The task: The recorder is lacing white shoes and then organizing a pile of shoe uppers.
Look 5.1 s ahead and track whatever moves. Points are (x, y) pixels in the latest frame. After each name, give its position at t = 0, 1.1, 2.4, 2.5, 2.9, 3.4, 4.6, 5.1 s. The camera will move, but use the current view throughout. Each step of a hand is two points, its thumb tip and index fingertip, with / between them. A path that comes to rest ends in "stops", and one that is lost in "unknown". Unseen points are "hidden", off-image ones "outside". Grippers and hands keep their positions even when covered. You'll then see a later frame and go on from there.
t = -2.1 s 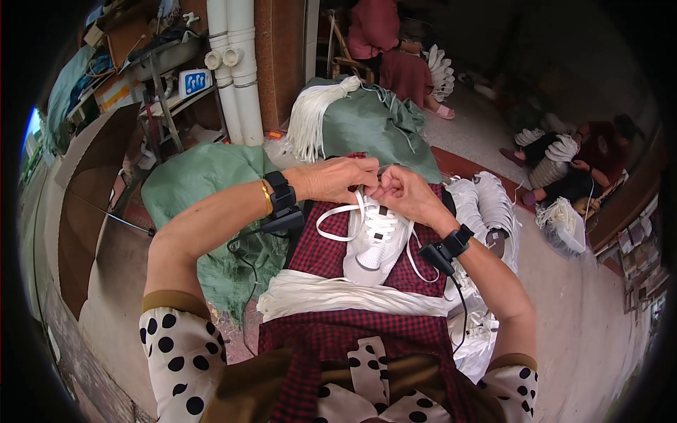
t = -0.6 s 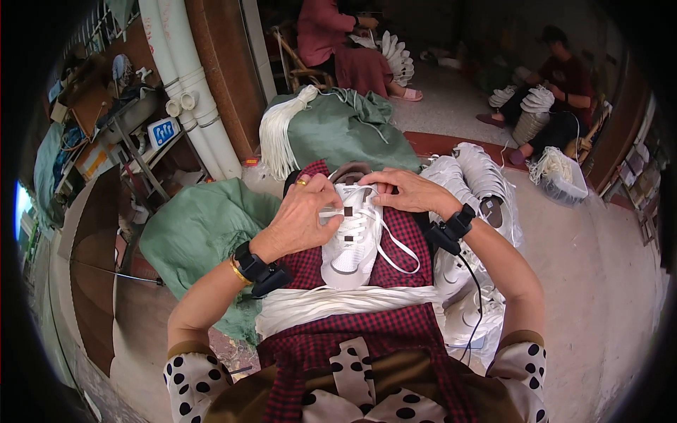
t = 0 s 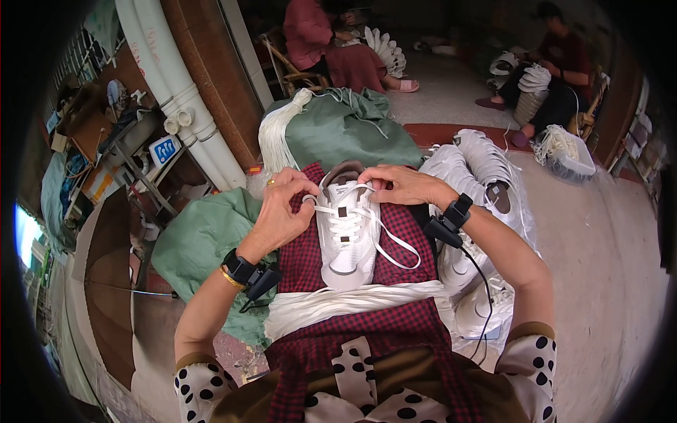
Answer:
white shoelace threaded in an upper: (349, 213) (338, 200) (328, 148) (318, 156) (344, 203) (347, 203) (347, 204) (361, 214)
left hand: (313, 204)/(315, 201) (239, 187)/(240, 184) (289, 137)/(287, 136) (278, 149)/(276, 148) (251, 198)/(250, 197) (307, 219)/(314, 195) (255, 201)/(255, 192) (349, 189)/(351, 185)
right hand: (372, 199)/(362, 184) (376, 191)/(366, 184) (362, 196)/(359, 187) (350, 200)/(352, 195) (418, 179)/(422, 178) (444, 169)/(444, 165) (421, 182)/(418, 175) (381, 199)/(382, 196)

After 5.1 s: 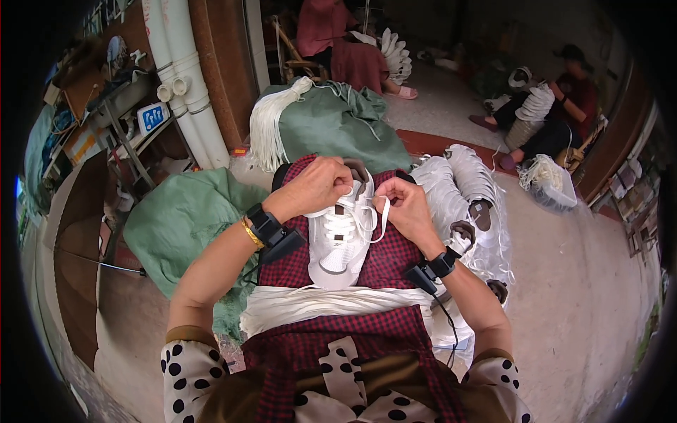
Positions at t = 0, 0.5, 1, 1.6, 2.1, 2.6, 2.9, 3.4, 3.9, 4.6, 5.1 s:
stack of white laced shoe uppers: (341, 231) (338, 236) (338, 227) (345, 227) (337, 238) (335, 238) (337, 241) (338, 238) (338, 231) (347, 216) (367, 210)
white shoelace threaded in an upper: (354, 214) (344, 207) (318, 191) (334, 195) (310, 212) (326, 216) (339, 219) (328, 213) (339, 211) (386, 187) (423, 173)
left hand: (346, 186)/(348, 182) (335, 189)/(335, 190) (284, 165)/(287, 155) (293, 164)/(294, 158) (286, 188)/(293, 185) (318, 197)/(316, 193) (323, 195)/(319, 192) (321, 191)/(318, 190) (297, 201)/(299, 189) (297, 197)/(303, 194) (300, 193)/(299, 203)
right hand: (376, 201)/(378, 199) (357, 203)/(359, 197) (349, 193)/(353, 197) (356, 212)/(360, 216) (330, 189)/(323, 180) (337, 201)/(331, 182) (339, 201)/(332, 183) (338, 194)/(334, 185) (354, 183)/(355, 173) (378, 137)/(372, 160) (419, 146)/(402, 155)

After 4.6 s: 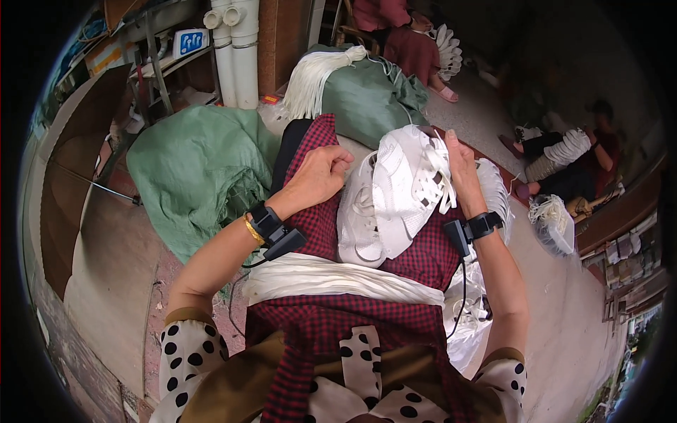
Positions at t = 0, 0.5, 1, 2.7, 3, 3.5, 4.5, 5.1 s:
stack of white laced shoe uppers: (394, 196) (406, 195) (377, 209) (501, 173) (496, 182) (508, 187) (516, 207) (533, 222)
white shoelace threaded in an upper: (436, 180) (467, 178) (400, 219) (517, 203) (517, 217) (522, 224) (523, 242) (542, 258)
plastic jug with red cap: hidden (386, 189) hidden (375, 231) (369, 234) (302, 221) (278, 181) (278, 181)
left hand: (343, 162)/(347, 160) (344, 159)/(336, 167) (362, 157)/(352, 184) (404, 224)/(396, 201) (393, 230)/(384, 213) (299, 207)/(278, 198) (225, 125)/(240, 137) (164, 198)/(173, 203)
right hand: (442, 131)/(425, 149) (470, 152)/(448, 154) (401, 197)/(404, 182) (525, 196)/(522, 194) (526, 212)/(522, 210) (530, 221)/(528, 219) (529, 244)/(528, 242) (550, 257)/(546, 256)

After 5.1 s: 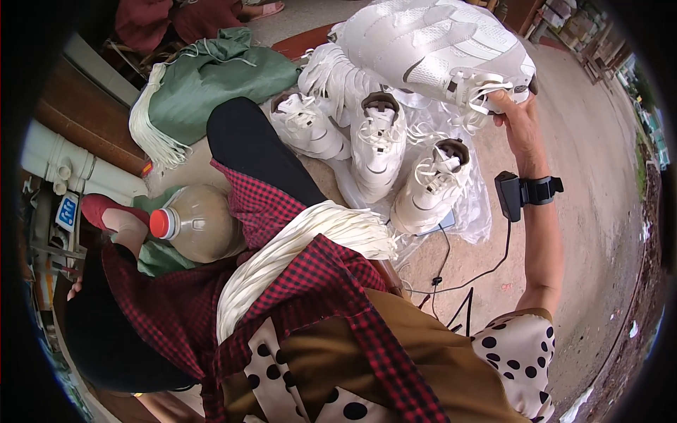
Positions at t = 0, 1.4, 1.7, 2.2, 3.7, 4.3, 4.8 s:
stack of white laced shoe uppers: (436, 55) (257, 16) (278, 86) (283, 132) (266, 177) (259, 175) (259, 175)
white shoelace threaded in an upper: (481, 93) (283, 10) (284, 78) (269, 131) hidden hidden hidden
short stack of white shoe uppers: (309, 129) (309, 129) (309, 129) (318, 126) (310, 190) (309, 182) (309, 182)
nested stack of white shoe uppers: (378, 146) (378, 146) (378, 146) (378, 146) (378, 146) (397, 178) (345, 159)
left hand: (158, 325)/(166, 318) (114, 117)/(126, 118) (195, 67)/(200, 75) (232, 112)/(232, 111) (226, 160)/(228, 153) (265, 72)/(293, 61) (325, 112)/(313, 128)
right hand: (491, 86)/(487, 84) (274, 4)/outside (279, 72)/(284, 54) (268, 125)/(265, 114) (295, 187)/(308, 185) (414, 160)/(414, 154) (369, 137)/(369, 156)

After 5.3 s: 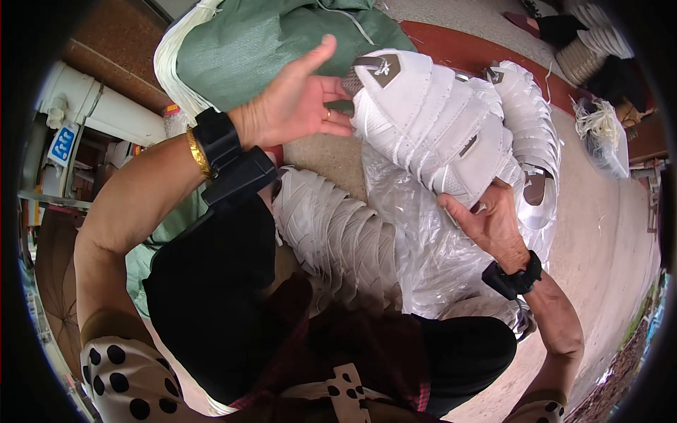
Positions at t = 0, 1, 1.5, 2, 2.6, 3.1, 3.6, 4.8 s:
nested stack of white shoe uppers: (432, 125) (364, 158) (339, 136) stops
nested stack of white shoe uppers: (513, 323) (513, 323) (513, 323) (476, 311) (480, 300) (451, 278) (487, 253) (467, 240)
small bunch of white shoe uppers: hidden hidden hidden hidden hidden hidden (522, 287) (522, 306)
left hand: (337, 51)/(363, 96) (307, 143)/(308, 139) (262, 114)/(264, 122) unknown
right hand: (442, 204)/(448, 186) (361, 172)/(349, 173) (479, 202)/(459, 206) (497, 326)/(486, 324) (495, 312)/(481, 311) (467, 314)/(463, 294) (495, 308)/(506, 267) (485, 319)/(493, 312)

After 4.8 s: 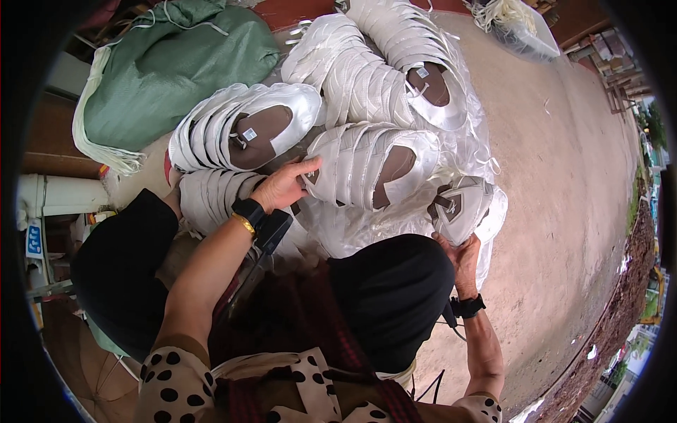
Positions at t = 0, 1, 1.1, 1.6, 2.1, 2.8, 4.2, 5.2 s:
nested stack of white shoe uppers: (370, 164) (307, 130) (289, 131) (296, 126) (302, 132) stops
small bunch of white shoe uppers: (468, 209) (391, 225) (391, 225) (391, 225) (391, 225) (423, 220) (305, 225) (310, 230)
left hand: (317, 159)/(328, 155) (253, 130)/(266, 115) (245, 129)/(251, 119) (250, 137)/(244, 134) (218, 126)/(247, 127) (269, 131)/(288, 142) (288, 276)/(297, 268) (300, 237)/(298, 229)
right hand: (432, 240)/(440, 229) (271, 162)/(300, 158) (257, 161)/(287, 161) (267, 154)/(286, 148) (423, 190)/(430, 198) (413, 231)/(421, 222) (298, 230)/(290, 225) (432, 200)/(430, 206)

